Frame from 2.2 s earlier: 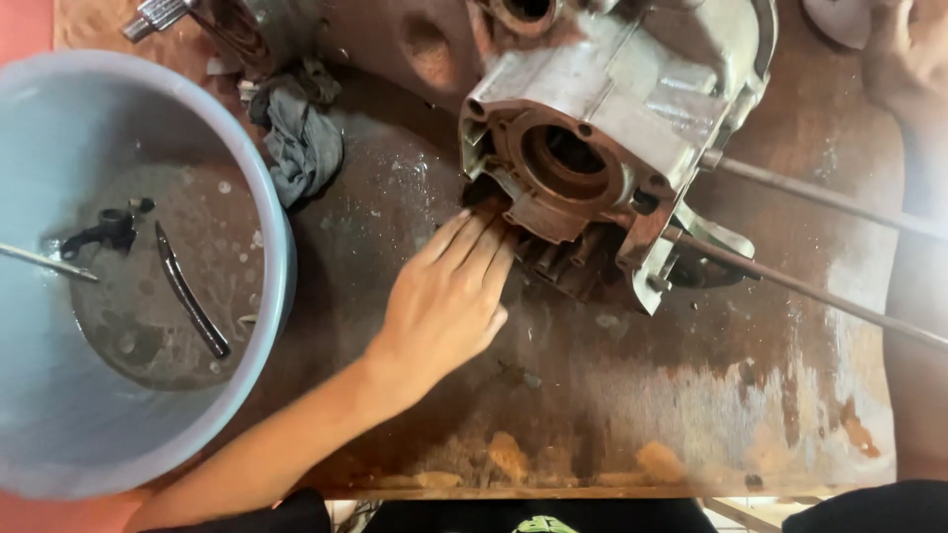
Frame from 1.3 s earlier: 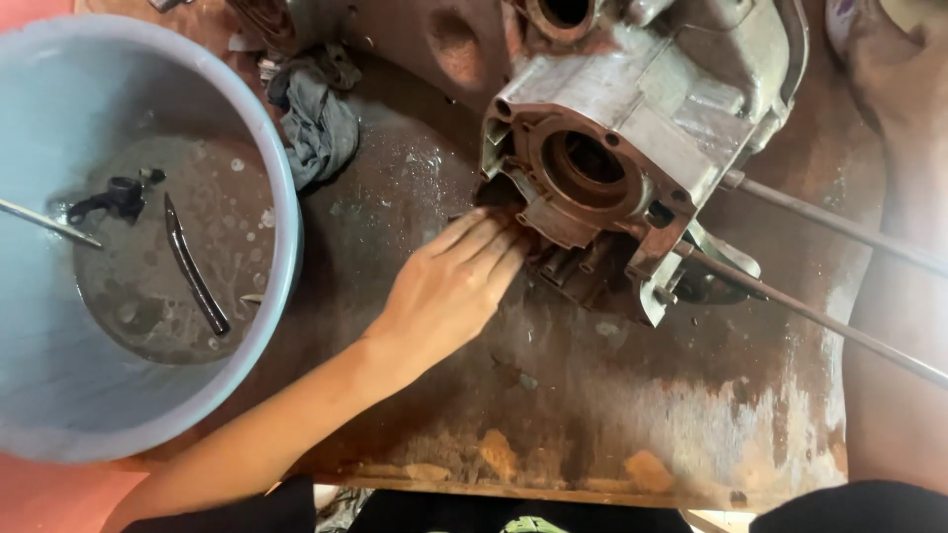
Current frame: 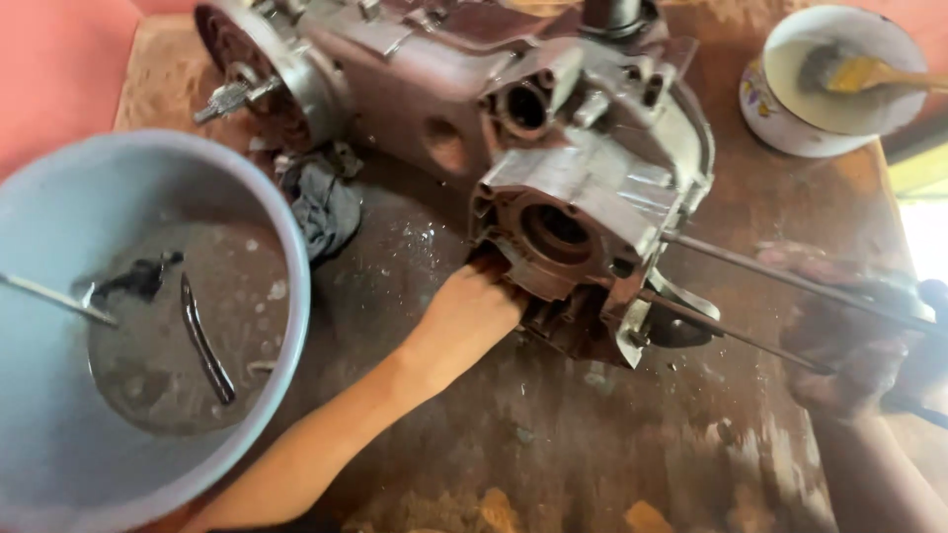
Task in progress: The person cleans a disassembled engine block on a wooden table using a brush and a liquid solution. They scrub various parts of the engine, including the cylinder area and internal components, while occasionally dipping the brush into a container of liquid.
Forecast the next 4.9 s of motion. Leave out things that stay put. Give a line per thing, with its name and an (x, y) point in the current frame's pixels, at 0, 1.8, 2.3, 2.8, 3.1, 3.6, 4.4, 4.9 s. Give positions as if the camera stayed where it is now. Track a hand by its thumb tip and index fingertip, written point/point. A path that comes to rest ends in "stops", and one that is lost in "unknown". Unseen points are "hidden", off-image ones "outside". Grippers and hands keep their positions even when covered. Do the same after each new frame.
metal engine block with long studs: (533, 148) hidden (546, 164) (535, 159) (532, 160) (533, 153) (527, 159) (525, 159)
left hand: (494, 316)/(500, 307) (520, 310)/(530, 294) (516, 346)/(515, 294) (546, 338)/(519, 297) (524, 344)/(496, 277) (511, 325)/(515, 283) (520, 342)/(518, 290) (533, 348)/(485, 294)

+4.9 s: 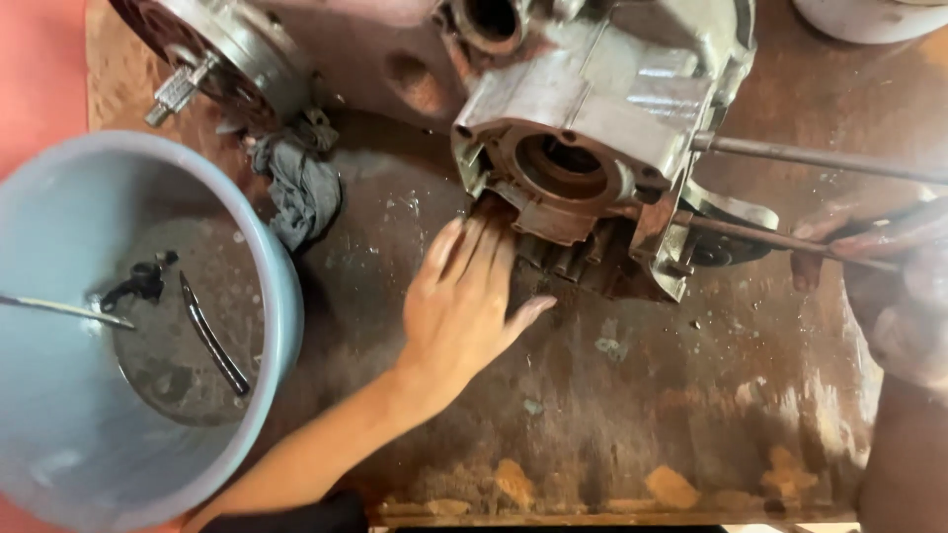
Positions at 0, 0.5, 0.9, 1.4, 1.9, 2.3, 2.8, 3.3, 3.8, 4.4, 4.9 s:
metal engine block with long studs: (521, 80) (523, 65) (512, 77) (518, 73) (500, 71) (508, 78) (507, 78) (516, 80) (515, 70) (509, 69) (504, 73)
left hand: (556, 304)/(497, 248) (567, 293)/(500, 236) (569, 295)/(515, 238) (566, 305)/(547, 237) (557, 297)/(552, 226) (565, 319)/(553, 243) (567, 312)/(559, 239) (572, 328)/(550, 247) (579, 316)/(562, 232) (551, 293)/(541, 239) (508, 278)/(514, 260)
right hand: (895, 271)/(843, 244) (901, 277)/(852, 240) (924, 257)/(853, 257) (922, 256)/(848, 255) (920, 245)/(853, 244) (921, 252)/(851, 261) (921, 248)/(847, 252) (914, 256)/(838, 257) (918, 263)/(841, 257) (935, 249)/(850, 247) (916, 258)/(826, 258)

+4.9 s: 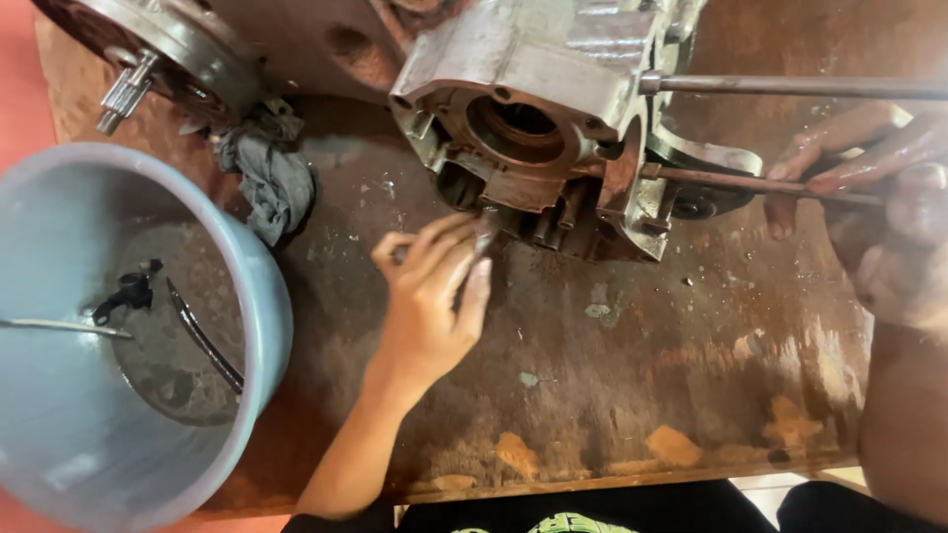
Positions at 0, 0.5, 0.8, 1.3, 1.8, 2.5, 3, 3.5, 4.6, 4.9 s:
folded grey-brown sandpaper piece: (483, 240) (515, 269) (513, 241) (552, 242) (457, 265) (448, 237) (509, 227) (498, 287) (544, 252) (529, 247)
metal engine block with long studs: (452, 47) (459, 56) (452, 53) (456, 56) (451, 54) (456, 52) (469, 45) (441, 55) (432, 51) (435, 51)
left hand: (485, 264)/(489, 244) (520, 289)/(515, 267) (508, 257)/(510, 244) (557, 263)/(544, 237) (466, 260)/(462, 241) (467, 251)/(469, 231) (498, 209)/(499, 199) (490, 269)/(483, 248) (585, 275)/(569, 221) (577, 288)/(554, 254)
right hand: (914, 190)/(819, 201) (905, 196)/(821, 198) (917, 194)/(823, 203) (924, 192)/(824, 202) (920, 195)/(821, 197) (917, 191)/(819, 203) (880, 207)/(824, 184) (846, 194)/(806, 206) (865, 237)/(806, 197) (898, 214)/(804, 209)

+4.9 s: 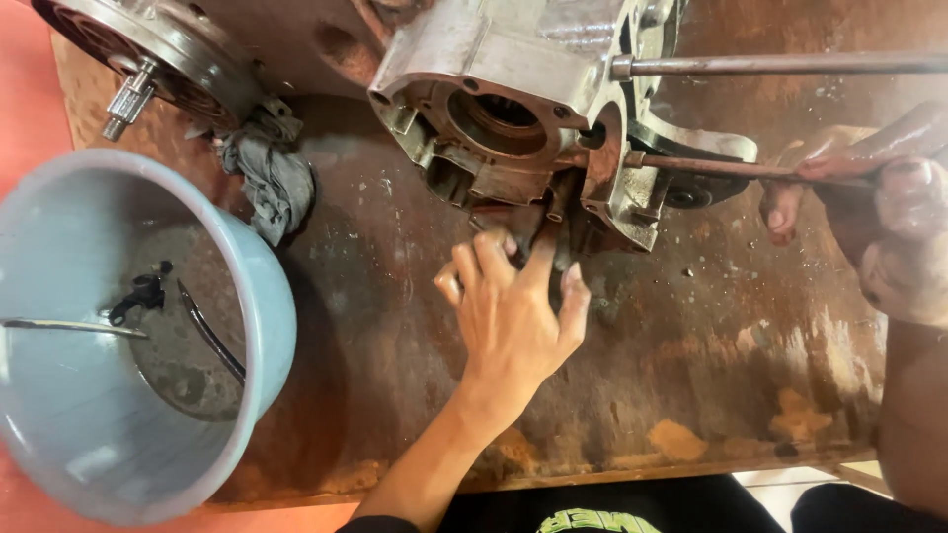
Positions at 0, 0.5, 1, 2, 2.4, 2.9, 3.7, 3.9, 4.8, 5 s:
folded grey-brown sandpaper piece: (526, 234) (534, 234) (547, 243) (405, 279) (312, 203) (427, 163) (415, 137) (414, 136) (417, 129) (414, 127)
metal engine block with long studs: (430, 41) (431, 46) (449, 50) (454, 39) (463, 35) (468, 56) (458, 20) (449, 39) (449, 37) (456, 28)
left hand: (574, 273)/(551, 241) (570, 276)/(550, 244) (570, 302)/(553, 257) (357, 242)/(381, 239) (302, 208)/(283, 187) (411, 163)/(380, 157) (398, 128)/(348, 168) (400, 126)/(344, 150) (407, 128)/(348, 141) (403, 137)/(360, 178)
right hand: (904, 190)/(807, 190) (877, 194)/(795, 190) (906, 195)/(839, 187) outside/(880, 183) (824, 178)/(785, 209) (883, 158)/(835, 183) (876, 184)/(815, 187) (893, 200)/(826, 174) (907, 204)/(819, 172) (913, 196)/(825, 165)

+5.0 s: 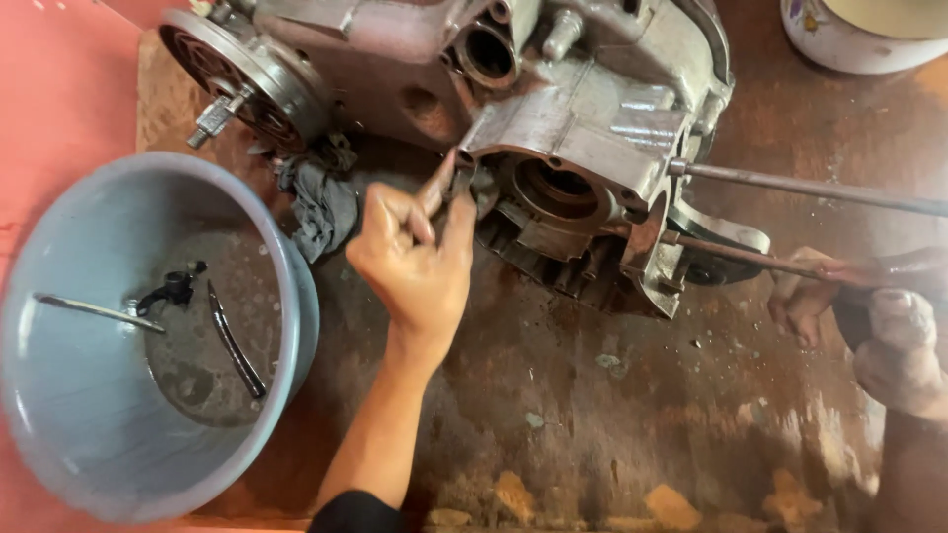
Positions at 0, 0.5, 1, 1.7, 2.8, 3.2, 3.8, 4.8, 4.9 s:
folded grey-brown sandpaper piece: (472, 185) (468, 190) (464, 186) (466, 177) (458, 185) (461, 219) (474, 196) (479, 207) (484, 203)
metal engine block with long studs: (510, 107) (511, 107) (498, 112) (489, 111) stops
left hand: (461, 192)/(419, 220) (458, 194)/(418, 228) (457, 180)/(446, 166) (465, 181)/(451, 154) (468, 179)/(450, 151) (450, 229)/(437, 170) (473, 210)/(453, 184) (473, 202)/(459, 183) (474, 199)/(458, 178)
right hand: (894, 307)/(819, 268) (885, 297)/(808, 313) (877, 297)/(810, 264) (861, 289)/(778, 271) (871, 297)/(785, 274) (869, 300)/(801, 300) (858, 307)/(778, 283) (812, 284)/(787, 324) (827, 278)/(798, 316)

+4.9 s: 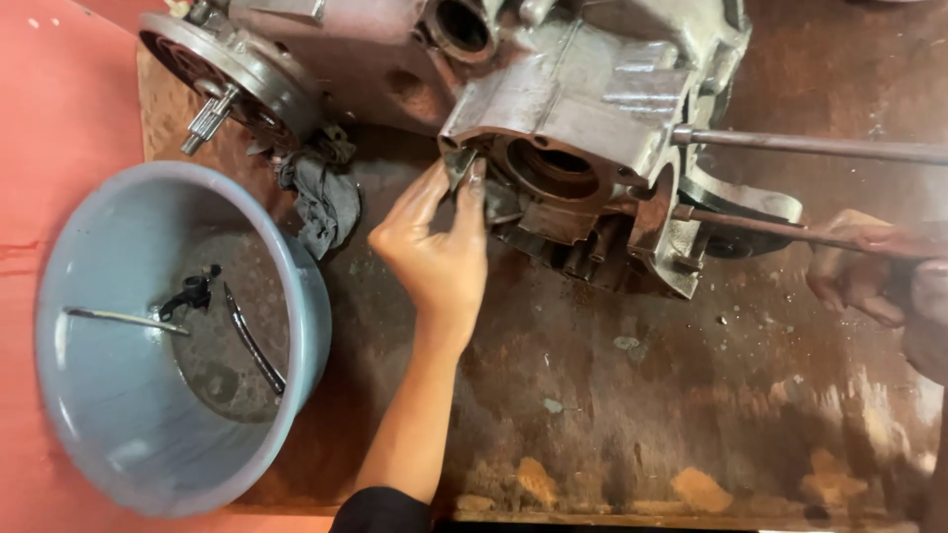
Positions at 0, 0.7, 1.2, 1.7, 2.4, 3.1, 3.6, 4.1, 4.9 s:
folded grey-brown sandpaper piece: (481, 185) (473, 181) (475, 214) (478, 191) (473, 173) (456, 184) (460, 188) (462, 202) (444, 174)
left hand: (470, 181)/(450, 160) (466, 180)/(452, 159) (457, 200)/(444, 192) (472, 169)/(441, 142) (442, 160)/(425, 138) (444, 176)/(423, 141) (451, 176)/(433, 143) (442, 191)/(427, 161) (435, 215)/(436, 148)
right hand: (878, 235)/(843, 278) (894, 266)/(817, 236) (885, 277)/(812, 250) (891, 266)/(812, 233) (877, 269)/(803, 252) (911, 273)/(835, 248) (923, 275)/(838, 283) (922, 283)/(838, 269) (889, 280)/(828, 253)

